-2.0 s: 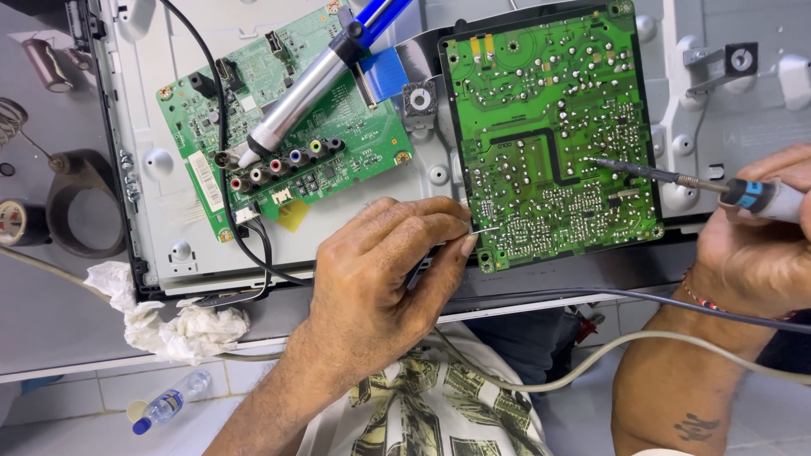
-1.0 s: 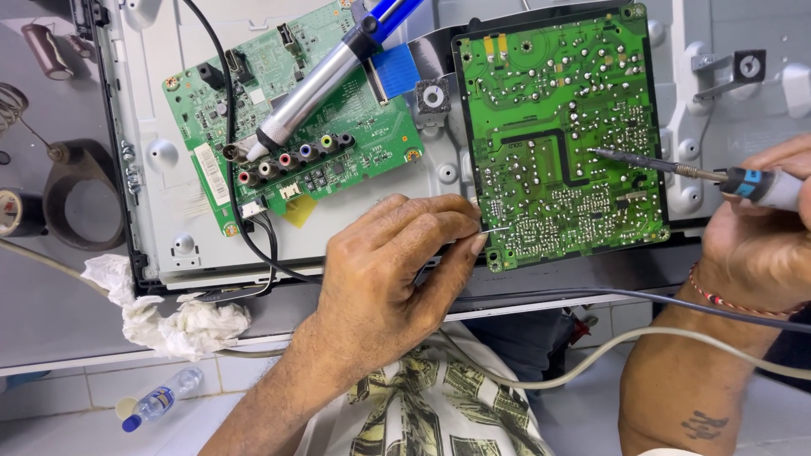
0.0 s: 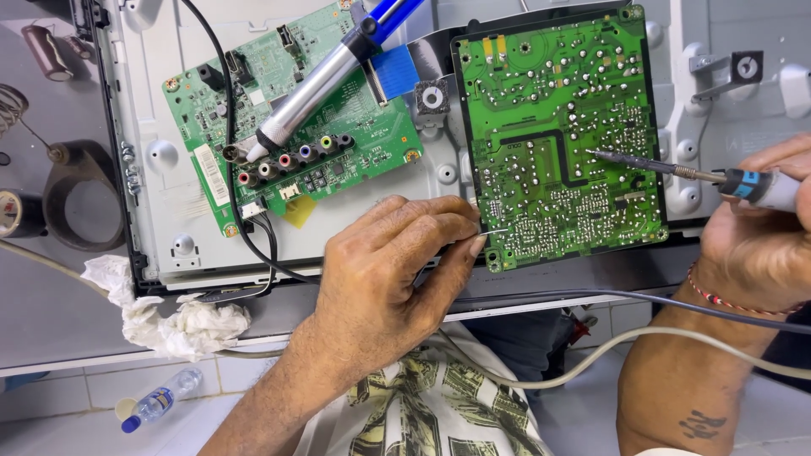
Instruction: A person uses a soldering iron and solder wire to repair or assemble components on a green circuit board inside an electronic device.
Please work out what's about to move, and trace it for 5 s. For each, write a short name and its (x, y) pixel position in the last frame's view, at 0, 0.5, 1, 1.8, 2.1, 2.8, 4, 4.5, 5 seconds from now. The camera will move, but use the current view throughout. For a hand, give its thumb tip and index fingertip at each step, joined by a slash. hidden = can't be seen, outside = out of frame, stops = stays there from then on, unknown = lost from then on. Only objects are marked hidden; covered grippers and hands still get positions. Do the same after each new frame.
soldering iron with grey handle: (740, 184) (738, 183) (735, 184) (734, 186) (734, 186) (733, 186) (745, 185) (766, 181) (771, 181)
thin silver solder wire: (484, 233) (484, 234) (548, 189) (573, 156) (576, 155) (579, 154) (469, 221) (455, 213) (459, 217)
left hand: (476, 241)/(471, 236) (478, 241)/(471, 236) (537, 189)/(520, 196) (535, 157)/(529, 172) (530, 156)/(530, 173) (541, 156)/(535, 171) (457, 230)/(461, 215) (448, 218)/(446, 224) (452, 221)/(450, 230)
right hand: (804, 182)/(758, 197) (801, 180)/(765, 193) (800, 182)/(774, 185) (796, 186)/(768, 191) (799, 186)/(776, 195) (798, 184)/(773, 204) (805, 187)/(781, 210) outside/(787, 204) outside/(798, 198)

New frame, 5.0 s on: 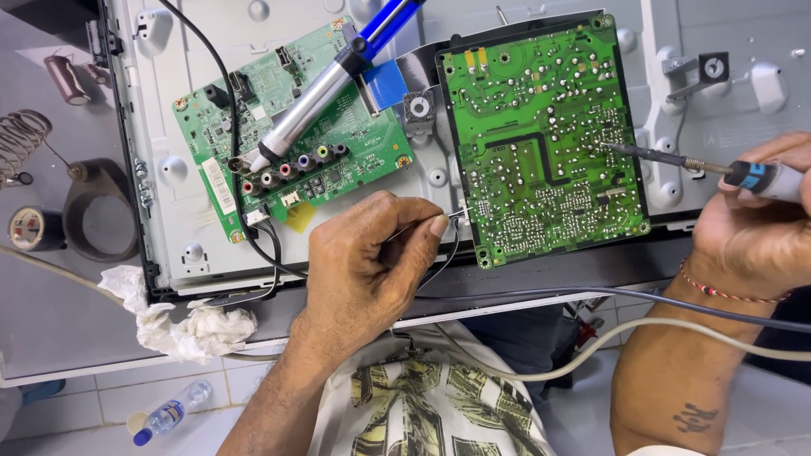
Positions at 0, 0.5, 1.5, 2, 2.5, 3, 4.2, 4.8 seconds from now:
soldering iron with grey handle: (748, 175) (755, 174) (754, 164) (758, 159) hidden hidden (763, 156) (780, 146)
thin silver solder wire: (446, 217) (442, 223) (417, 235) (412, 229) (421, 229) (420, 234) (400, 228) (416, 245)
left hand: (439, 220)/(438, 229) (435, 230)/(424, 241) (411, 243)/(407, 250) (399, 235)/(402, 235) (411, 238)/(409, 241) (412, 247)/(412, 251) (387, 238)/(392, 237) (407, 258)/(415, 238)
right hand: (806, 171)/(775, 190) outside/(768, 199) (809, 145)/(788, 165) outside/(783, 170) unknown

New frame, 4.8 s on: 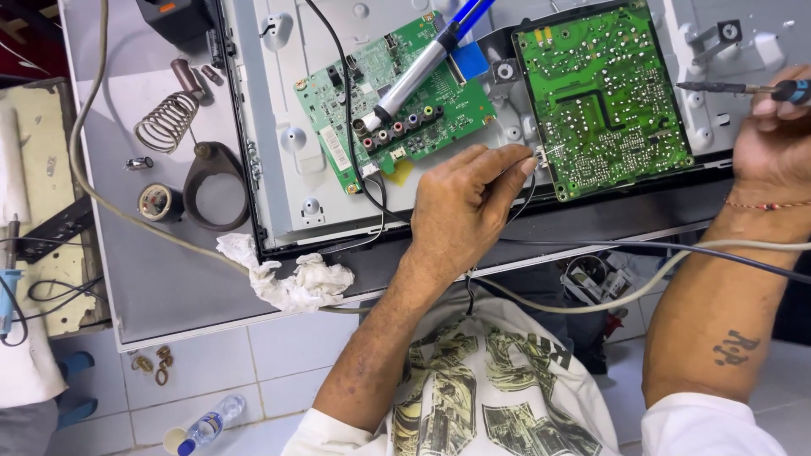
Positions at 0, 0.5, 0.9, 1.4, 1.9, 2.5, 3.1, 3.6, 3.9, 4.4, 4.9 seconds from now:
soldering iron with grey handle: (791, 91) (776, 90) (738, 109) (738, 123) (713, 108) (709, 112) (704, 112) stops
thin silver solder wire: (532, 157) (535, 169) (540, 156) (540, 150) (541, 152) (569, 133) (577, 135) (575, 137) (574, 137) (563, 137) (559, 135)
left hand: (528, 165)/(528, 155) (534, 165)/(524, 176) (536, 158)/(523, 176) (535, 155)/(520, 171) (538, 154)/(526, 166) (565, 135)/(548, 147) (573, 137)/(557, 151) (569, 138)/(554, 151) (569, 138)/(553, 152) (560, 143)/(546, 148) (556, 144)/(547, 144)
right hand: outside/(793, 111) outside/(800, 73) (787, 123)/(771, 98) (776, 102)/(761, 106) (744, 83)/(724, 95) (745, 86)/(726, 93) (740, 84)/(721, 93) stops

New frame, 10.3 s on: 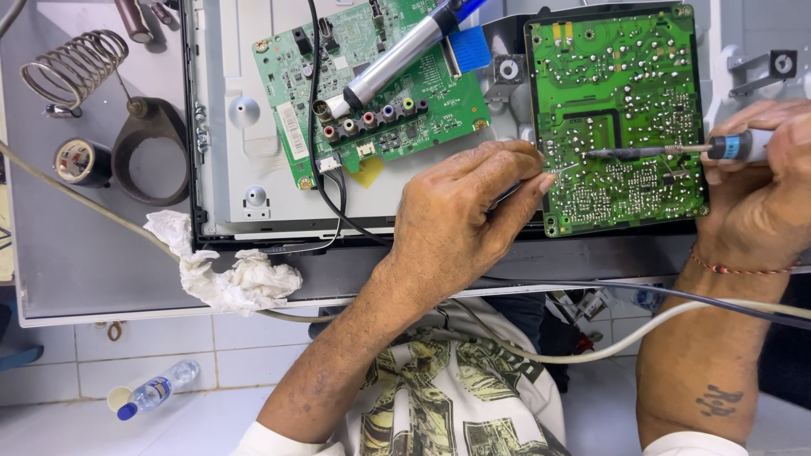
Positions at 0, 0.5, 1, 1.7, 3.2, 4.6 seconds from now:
soldering iron with grey handle: (726, 147) (726, 146) (754, 143) (738, 142) (726, 126) (700, 131)
right hand: (780, 123)/(758, 131) (782, 123)/(759, 129) (807, 127)/(777, 132) (790, 119)/(765, 131) (773, 103)/(763, 108) (748, 108)/(733, 109)

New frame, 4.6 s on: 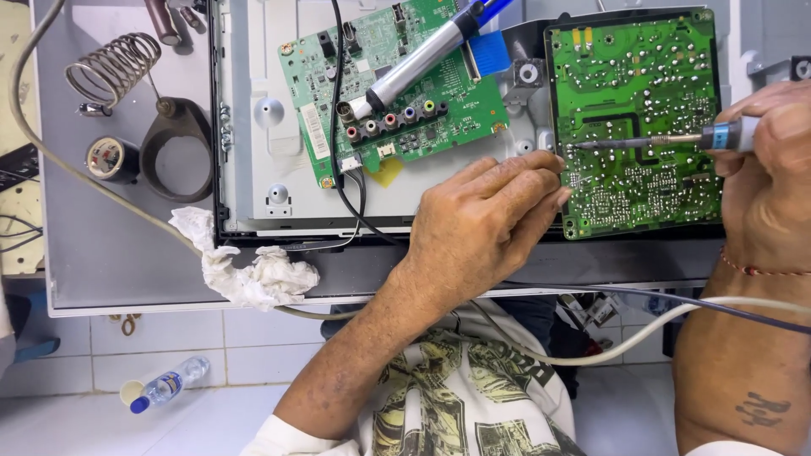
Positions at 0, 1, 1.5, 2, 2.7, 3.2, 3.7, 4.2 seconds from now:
thin silver solder wire: (568, 189) (567, 162) (559, 156) (558, 155) (563, 156) (566, 157) (563, 159) (557, 160)
left hand: (562, 195)/(553, 190) (560, 174)/(549, 174) (553, 166)/(540, 166) (555, 164)/(542, 164) (560, 170)/(547, 167) (560, 170)/(549, 167) (557, 173)/(546, 168) (554, 170)/(540, 169)
right hand: (766, 115)/(751, 116) (767, 110)/(752, 107) (762, 110)/(756, 110) (773, 108)/(766, 106) (770, 101)/(761, 110) (770, 107)/(773, 111) (770, 109)/(760, 109) (762, 118)/(743, 118)

